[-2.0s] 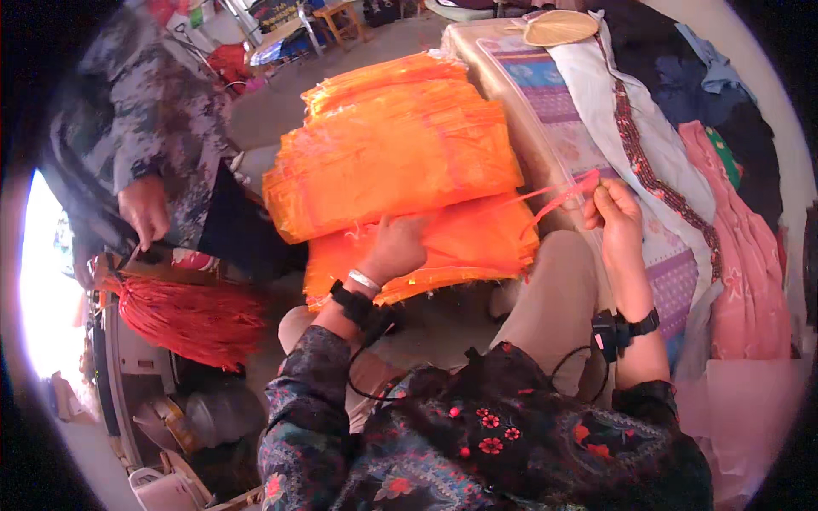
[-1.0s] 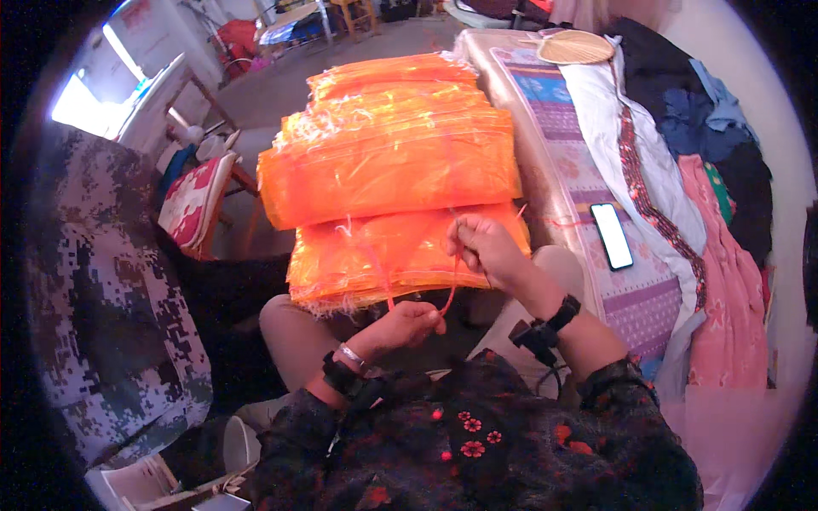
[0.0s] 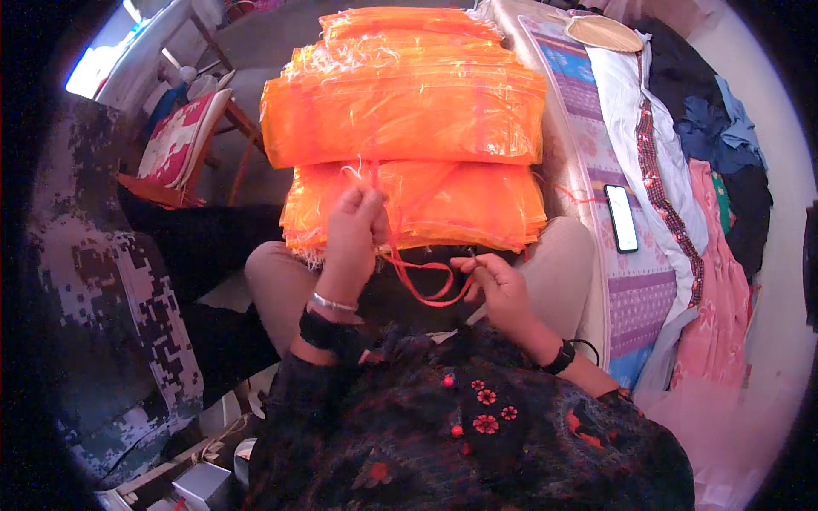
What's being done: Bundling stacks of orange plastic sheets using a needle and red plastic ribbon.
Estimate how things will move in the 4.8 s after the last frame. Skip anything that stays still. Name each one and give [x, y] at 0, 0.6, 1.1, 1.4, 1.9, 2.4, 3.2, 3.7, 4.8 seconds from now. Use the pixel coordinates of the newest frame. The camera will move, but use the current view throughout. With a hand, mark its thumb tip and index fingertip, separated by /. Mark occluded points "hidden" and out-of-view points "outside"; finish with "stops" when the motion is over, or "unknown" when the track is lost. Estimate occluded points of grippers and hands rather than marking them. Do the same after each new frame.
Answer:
metal needle: [473, 255] [516, 203] [517, 209] [510, 190] [503, 178] hidden hidden hidden [455, 247]
red plastic ribbon: [422, 278] [464, 252] [459, 231] [458, 228] [457, 226] [423, 271] [433, 248] [419, 242] [425, 267]
left hand: [377, 191]/[379, 201] [473, 248]/[481, 259] [460, 235]/[469, 245] [456, 240]/[464, 249] [454, 247]/[458, 245] [424, 235]/[440, 253] [436, 270]/[438, 273] [424, 262]/[425, 257] [429, 272]/[420, 274]
right hand: [474, 268]/[463, 274] [504, 211]/[499, 205] [487, 218]/[487, 213] [476, 203]/[481, 198] [463, 191]/[470, 186] [436, 242]/[441, 243] [424, 263]/[433, 263] [436, 238]/[432, 247] [439, 258]/[438, 266]

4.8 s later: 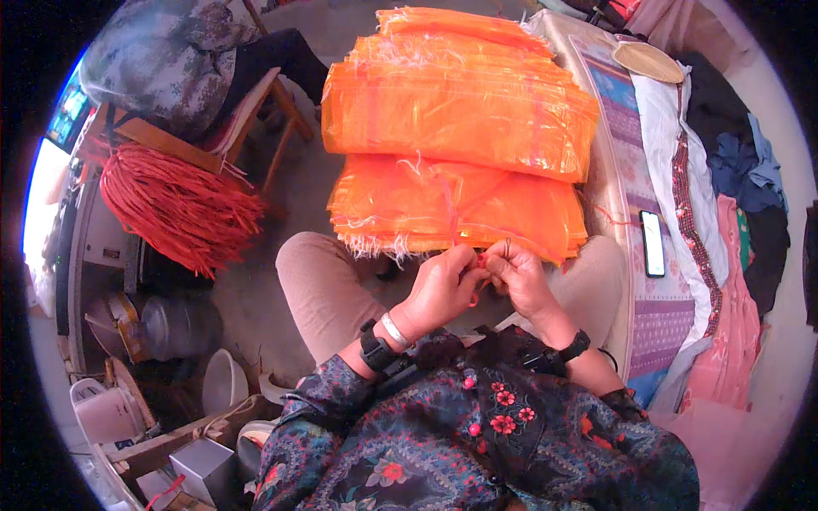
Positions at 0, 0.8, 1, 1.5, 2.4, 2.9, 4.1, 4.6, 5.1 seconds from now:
metal needle: [506, 249] [530, 232] hidden hidden hidden hidden [499, 201] hidden hidden
red plastic ribbon: [476, 266] [484, 266] [447, 212] [430, 174] [432, 171] [447, 163] [303, 203] [291, 216] [326, 192]
orange woven plastic sheet: [456, 207] [456, 207] [456, 207] [449, 191] [444, 188] [449, 190] [450, 192] [441, 194] [451, 193]
left hand: [478, 271]/[469, 272] [483, 251]/[482, 262] [437, 209]/[442, 215] [425, 181]/[429, 185] [419, 178]/[420, 186] [442, 169]/[436, 167] [228, 240]/[235, 236] [403, 198]/[396, 194] [370, 178]/[365, 171]
right hand: [490, 258]/[488, 266] [515, 246]/[521, 234] [559, 217]/[558, 202] [437, 173]/[449, 171] [453, 161]/[459, 159] [456, 159]/[466, 167] [497, 152]/[493, 156] [485, 166]/[484, 167] [526, 181]/[537, 179]

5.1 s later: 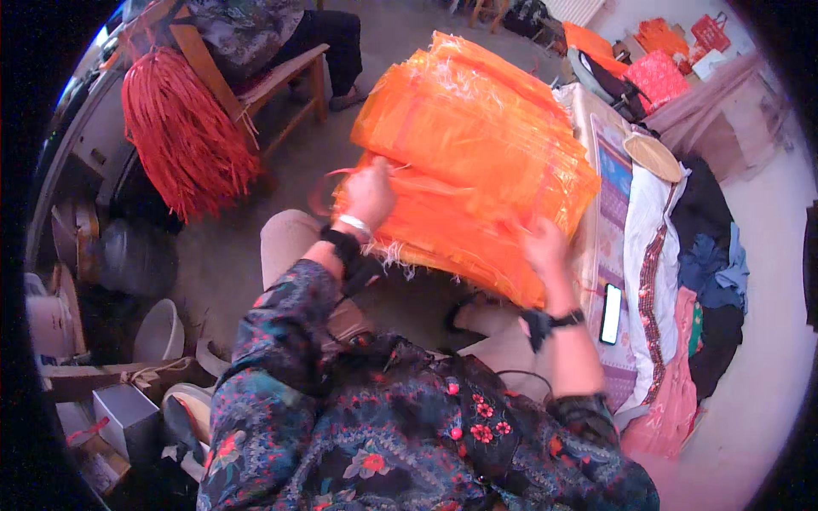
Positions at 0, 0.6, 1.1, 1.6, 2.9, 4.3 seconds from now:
metal needle: hidden hidden hidden hidden [422, 275] [450, 277]
red plastic ribbon: hidden hidden hidden hidden [277, 223] [334, 248]
orange woven plastic sheet: [454, 220] [448, 230] [441, 228] [453, 237] stops
left hand: [383, 182]/[380, 173] [350, 219]/[354, 208] [343, 219]/[346, 206] [338, 196]/[340, 195] [402, 277]/[407, 294] [448, 266]/[455, 272]
right hand: [520, 230]/[530, 231] [536, 306]/[535, 300] [546, 298]/[550, 291] [527, 266]/[531, 259] [423, 280]/[413, 287] [453, 285]/[442, 287]

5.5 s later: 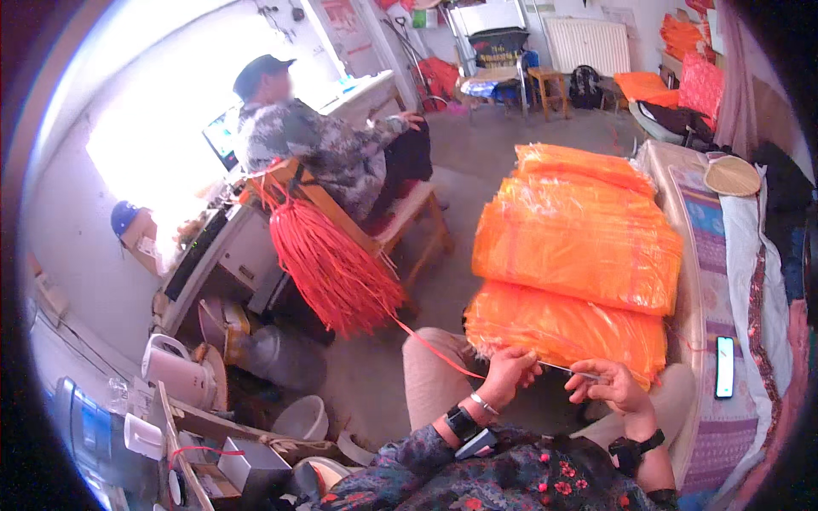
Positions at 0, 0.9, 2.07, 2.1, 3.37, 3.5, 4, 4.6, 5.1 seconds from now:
metal needle: [570, 370] hidden [668, 329] [663, 323] [636, 339] [622, 338] [615, 346] [608, 313] [589, 316]
red plastic ribbon: [441, 358] [642, 399] hidden hidden hidden hidden hidden hidden hidden
orange woven plastic sheet: [565, 332] [565, 332] [574, 288] [569, 282] [570, 255] stops
orange woven plastic sheet: hidden hidden [544, 331] [544, 331] [572, 329] [574, 326] [574, 326] [566, 323] [557, 319]
left hand: [534, 351]/[537, 360] [535, 357]/[540, 356] [617, 364]/[631, 338] [620, 373]/[634, 348] [612, 342]/[605, 340] [606, 333]/[601, 338] [601, 327]/[605, 327] [581, 340]/[583, 333] [587, 337]/[587, 330]
right hand: [577, 389]/[566, 372] [694, 366]/[689, 360] [656, 353]/[659, 347] [653, 349]/[658, 342] [639, 354]/[644, 353] [624, 356]/[626, 350] [624, 360]/[621, 348] [623, 330]/[614, 315] [595, 322]/[580, 310]

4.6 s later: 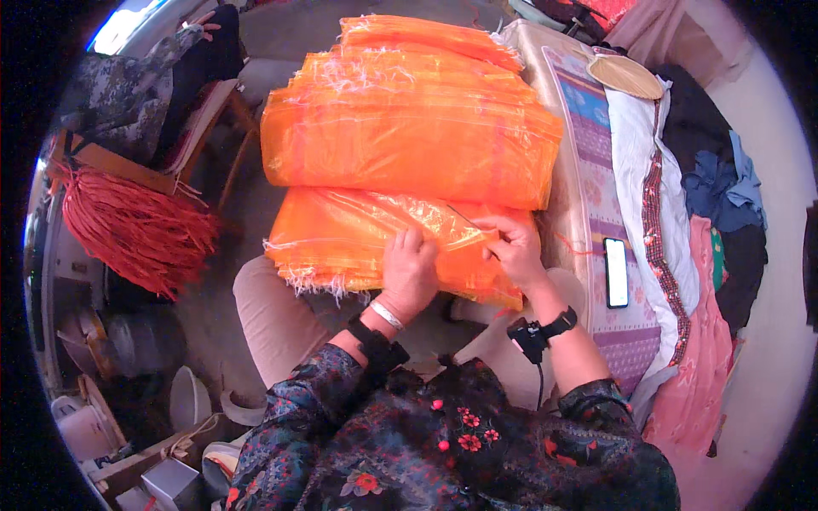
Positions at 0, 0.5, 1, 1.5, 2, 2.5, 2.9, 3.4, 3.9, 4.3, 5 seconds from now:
metal needle: [465, 220] [438, 224] [411, 229] [385, 217] [379, 221] [374, 225] [375, 198] [379, 220] [384, 208] [387, 198] [392, 193]
orange woven plastic sheet: [406, 239] [393, 235] [380, 233] [373, 230] [381, 230] [377, 232] [371, 229] [372, 233] [375, 229] [387, 220] [390, 221]
left hand: [430, 257]/[432, 249] [438, 255]/[436, 246] [383, 246]/[385, 239] [338, 234]/[339, 233] [396, 219]/[393, 209] [341, 237]/[341, 238] [373, 232]/[368, 218] [361, 237]/[356, 216] [386, 215]/[383, 192] [395, 228]/[387, 223] [390, 203]/[382, 195]
right hand: [488, 241]/[474, 223] [447, 232]/[424, 218] [431, 231]/[412, 221] [423, 217]/[399, 211] [400, 204]/[384, 200] [409, 220]/[396, 223] [410, 198]/[382, 193] [416, 197]/[391, 205] [409, 202]/[381, 203] [418, 175]/[398, 185] [410, 186]/[388, 192]

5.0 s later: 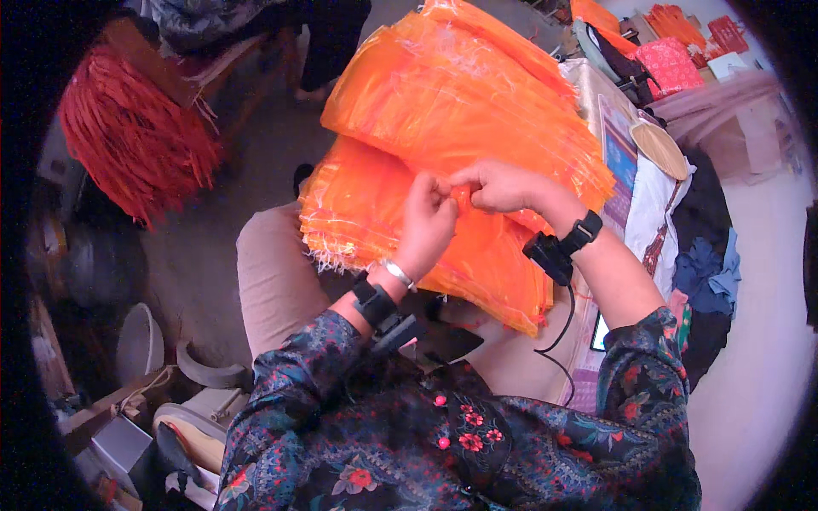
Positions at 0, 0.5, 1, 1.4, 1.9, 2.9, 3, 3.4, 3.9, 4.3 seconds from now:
metal needle: [453, 195] [455, 192] [477, 175] hidden hidden hidden hidden hidden hidden hidden
red plastic ribbon: hidden hidden hidden hidden [467, 220] [501, 257] [492, 265] [622, 316] [486, 279] [461, 272]
orange woven plastic sheet: [447, 224] [464, 214] [456, 206] [461, 210] [455, 222] [458, 234] [463, 233] [456, 235] [449, 245] [446, 246]
left hand: [451, 205]/[447, 194] [456, 241]/[452, 242] [432, 213]/[431, 214] [443, 197]/[448, 197] [454, 212]/[454, 206] [472, 218]/[474, 197] [462, 237]/[469, 225] [493, 251]/[493, 249] [466, 253]/[456, 275] [448, 282]/[455, 304]
right hand: [478, 196]/[451, 192] [487, 180]/[473, 177] [494, 179]/[489, 176] [476, 190]/[461, 178] [466, 223]/[456, 233] [499, 280]/[487, 282] [499, 267]/[488, 275] [653, 311]/[645, 306] [516, 283]/[510, 287] [464, 276]/[456, 286]

